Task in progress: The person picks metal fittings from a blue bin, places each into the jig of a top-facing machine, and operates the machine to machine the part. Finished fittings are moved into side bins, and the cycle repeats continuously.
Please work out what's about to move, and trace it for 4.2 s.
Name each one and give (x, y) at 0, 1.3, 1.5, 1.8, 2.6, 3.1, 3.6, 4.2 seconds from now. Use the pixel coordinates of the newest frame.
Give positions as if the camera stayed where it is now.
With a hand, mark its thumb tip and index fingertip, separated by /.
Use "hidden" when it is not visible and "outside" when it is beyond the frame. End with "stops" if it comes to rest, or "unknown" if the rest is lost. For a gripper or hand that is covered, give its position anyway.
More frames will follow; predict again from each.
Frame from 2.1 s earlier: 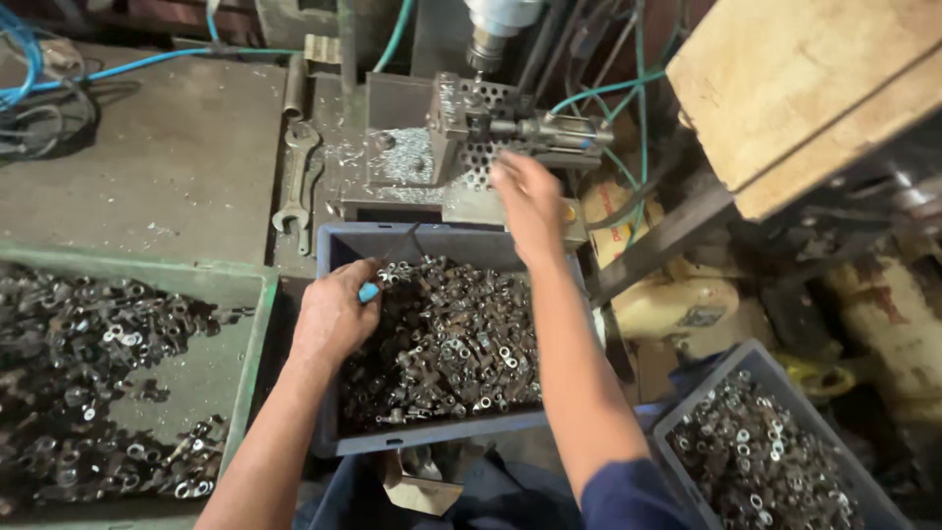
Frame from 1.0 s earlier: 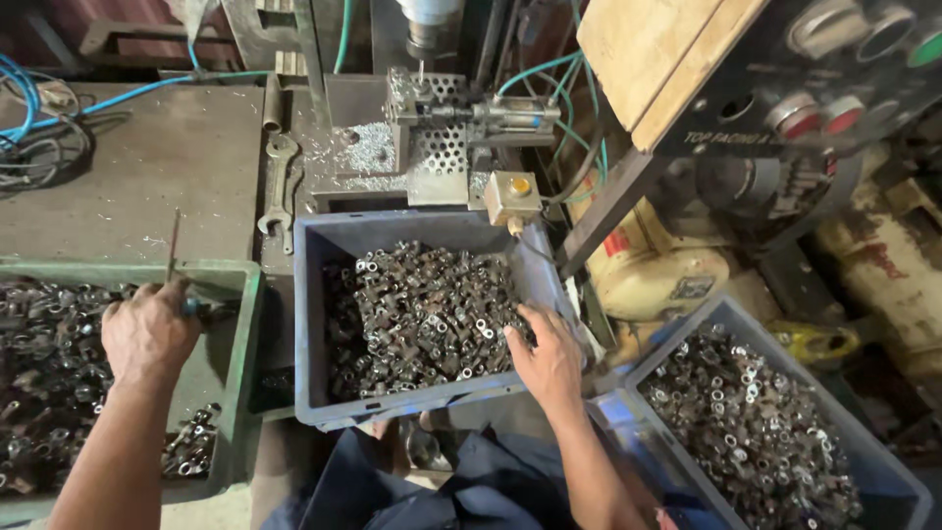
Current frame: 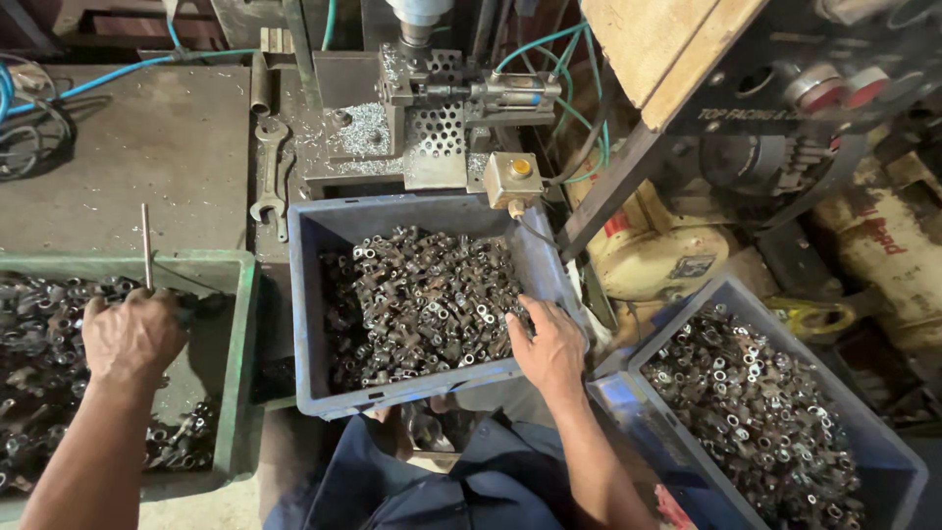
thin metal tool with blue handle: (149, 271) (444, 265) (395, 289) (378, 272) (397, 103) (410, 102) (350, 151) (356, 269)
small dark metal fitting: (419, 84) (419, 84) (419, 84) (419, 84) hidden hidden (371, 159) hidden
small dark metal fitting: hidden (485, 307) (485, 310) (530, 288) (508, 299) (509, 295) (528, 282) (436, 120)
left hand: (168, 321)/(166, 309) (473, 311)/(470, 287) (410, 331)/(389, 274) (380, 296)/(374, 266) (368, 93)/(361, 103) (386, 101)/(376, 102) (370, 164)/(366, 151) (356, 277)/(357, 255)
right hand: (511, 315)/(523, 297) (480, 323)/(474, 309) (488, 315)/(488, 298) (522, 291)/(526, 280) (518, 310)/(516, 298) (524, 302)/(520, 287) (539, 272)/(534, 267) (450, 122)/(452, 122)

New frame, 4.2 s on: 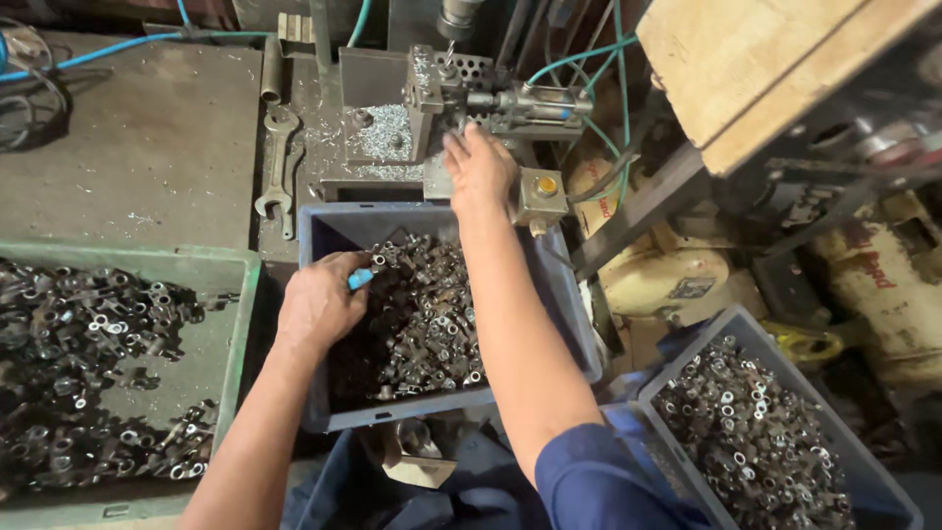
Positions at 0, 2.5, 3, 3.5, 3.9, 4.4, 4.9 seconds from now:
thin metal tool with blue handle: (364, 275) (354, 271) (354, 269) (266, 260) (71, 295) (59, 317) (68, 308)
small dark metal fitting: (456, 125) (449, 89) stops
left hand: (363, 284)/(365, 261) (355, 274)/(354, 256) (357, 273)/(356, 256) (291, 258)/(280, 239) (84, 342)/(92, 344) (70, 372)/(85, 350) (87, 358)/(88, 358)

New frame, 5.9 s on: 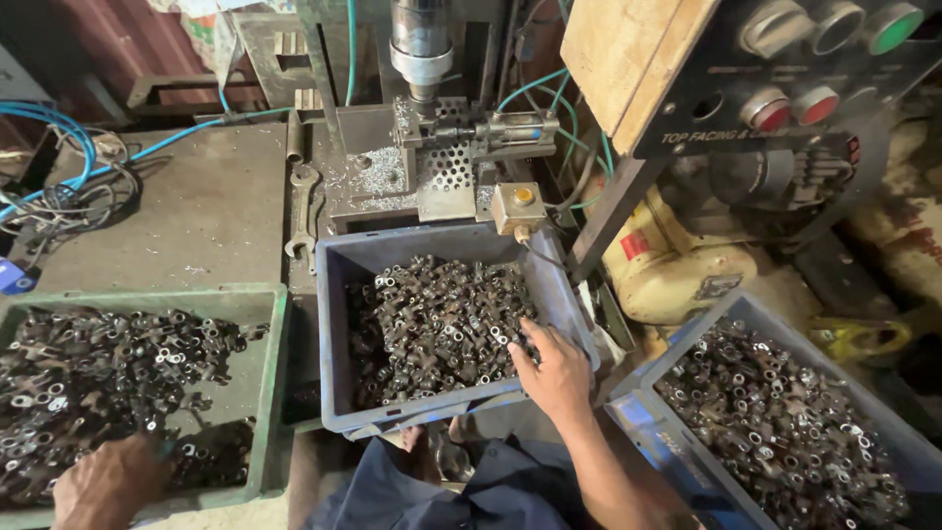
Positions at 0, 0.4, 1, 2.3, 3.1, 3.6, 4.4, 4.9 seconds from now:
thin metal tool with blue handle: (159, 442) (218, 390) (421, 258) (365, 300) (371, 297) (367, 296) (186, 426) (183, 423)
small dark metal fitting: hidden (243, 373) (546, 308) (457, 201) (439, 141) (428, 131) stops
left hand: (166, 459)/(149, 463) (242, 400)/(225, 388) (411, 281)/(414, 248) (375, 297)/(370, 280) (377, 297)/(376, 280) (378, 294)/(373, 277) (180, 434)/(171, 444) (194, 439)/(177, 441)
right hand: (514, 345)/(523, 320) (478, 352)/(480, 325) (530, 321)/(530, 300) (475, 208)/(469, 199) (450, 145)/(451, 141) (516, 210)/(532, 198) (534, 335)/(545, 315) (534, 337)/(543, 318)

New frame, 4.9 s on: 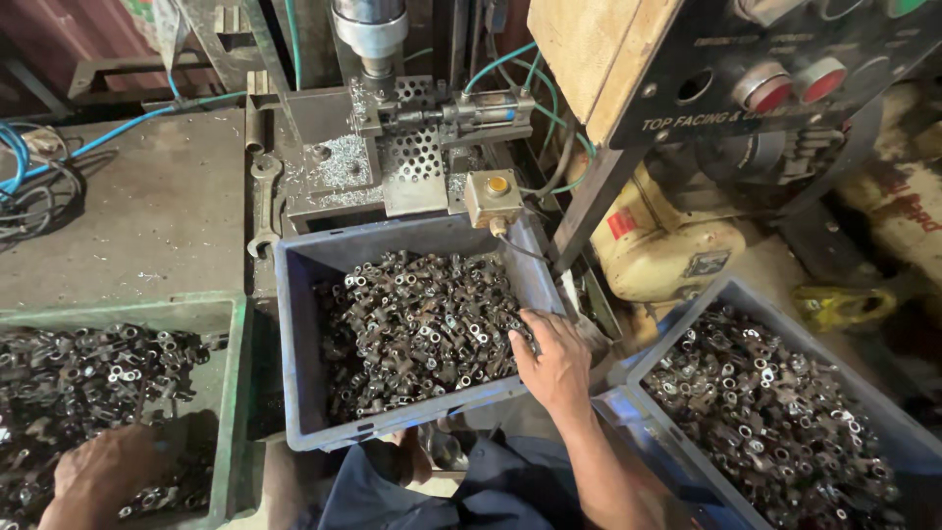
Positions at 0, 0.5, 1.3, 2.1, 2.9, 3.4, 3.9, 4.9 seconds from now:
thin metal tool with blue handle: (153, 434) (95, 383) (369, 336) (344, 337) (307, 218) (370, 129) (283, 136) (333, 305)
small dark metal fitting: (389, 113) (389, 113) (389, 113) (389, 113) (389, 113) (361, 134) (335, 154) hidden
small dark metal fitting: hidden (155, 418) (468, 329) (554, 291) (548, 296) (525, 292) (526, 294) (405, 129)
left hand: (166, 450)/(148, 453) (154, 415)/(140, 411) (386, 386)/(386, 361) (361, 380)/(362, 350) (326, 224)/(324, 207) (343, 123)/(338, 129) (325, 169)/(330, 154) (340, 297)/(338, 281)
right hand: (515, 331)/(524, 311) (500, 339)/(504, 318) (488, 322)/(480, 308) (547, 307)/(553, 286) (536, 306)/(545, 277) (525, 310)/(528, 297) (523, 311)/(524, 299) (421, 131)/(423, 131)

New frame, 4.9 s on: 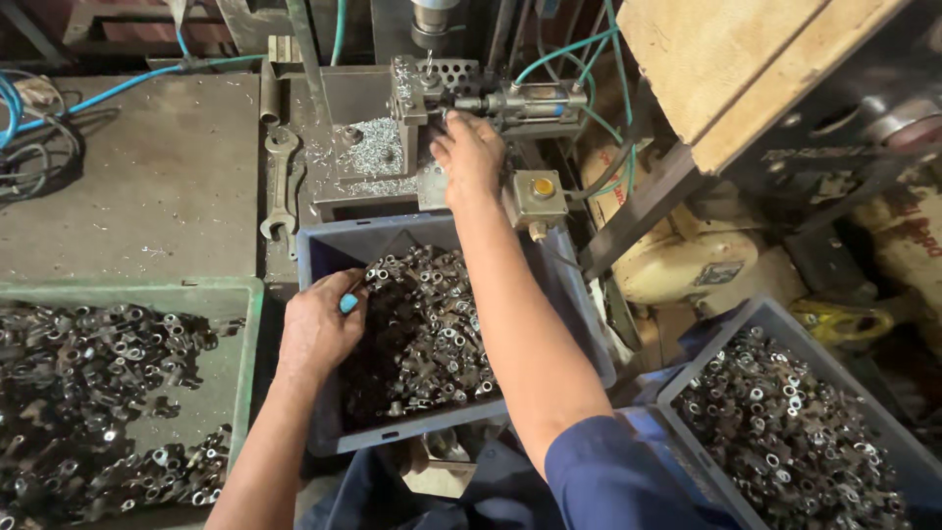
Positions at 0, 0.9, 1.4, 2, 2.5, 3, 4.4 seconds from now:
thin metal tool with blue handle: (353, 297) (353, 294) (313, 285) (133, 383) (144, 401) (136, 408) (384, 333)
left hand: (362, 290)/(360, 272) (362, 289)/(361, 269) (330, 284)/(324, 265) (145, 410)/(135, 425) (169, 426)/(159, 428) (155, 427)/(144, 421) (393, 377)/(390, 342)
right hand: (453, 117)/(455, 116) (524, 195)/(542, 181) (519, 328)/(536, 298) (512, 344)/(522, 317) (510, 346)/(520, 318) (512, 345)/(520, 318) (573, 314)/(581, 293)

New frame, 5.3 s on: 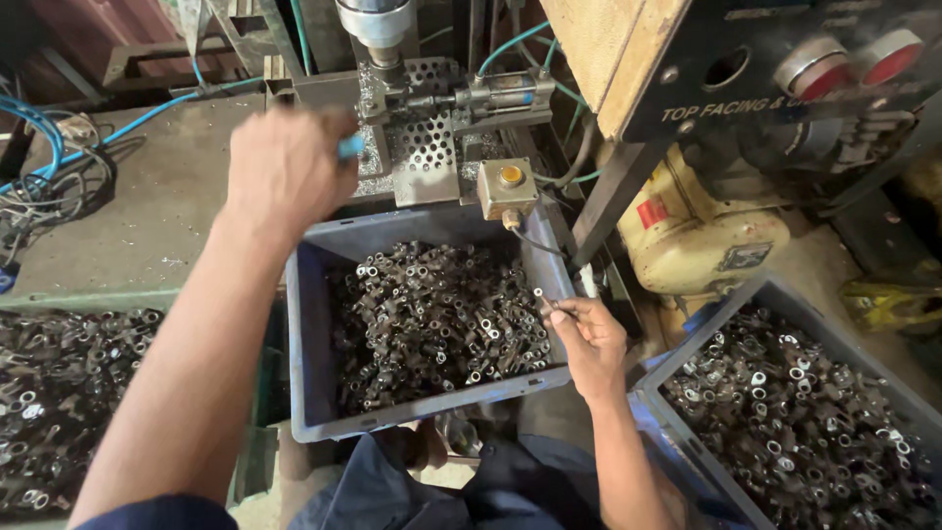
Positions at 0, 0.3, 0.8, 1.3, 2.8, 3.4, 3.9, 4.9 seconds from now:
thin metal tool with blue handle: (347, 146) (390, 122) (320, 118) (352, 283) (243, 317) (158, 381) (178, 396) (379, 365)
small dark metal fitting: (395, 100) (378, 114) (352, 136) hidden hidden hidden hidden hidden
small dark metal fitting: (546, 305) (545, 304) (547, 298) (454, 203) (402, 98) stops
left hand: (343, 159)/(348, 138) (357, 119)/(354, 123) (358, 138)/(355, 130) (359, 281)/(358, 264) (260, 313)/(249, 292) (203, 415)/(174, 419) (181, 437)/(188, 428) (407, 343)/(413, 341)
right hand: (557, 316)/(557, 305) (558, 319)/(558, 309) (561, 310)/(562, 298) (486, 207)/(478, 198) (523, 287)/(545, 249) (531, 319)/(542, 295) (530, 321)/(540, 298) (451, 357)/(448, 333)

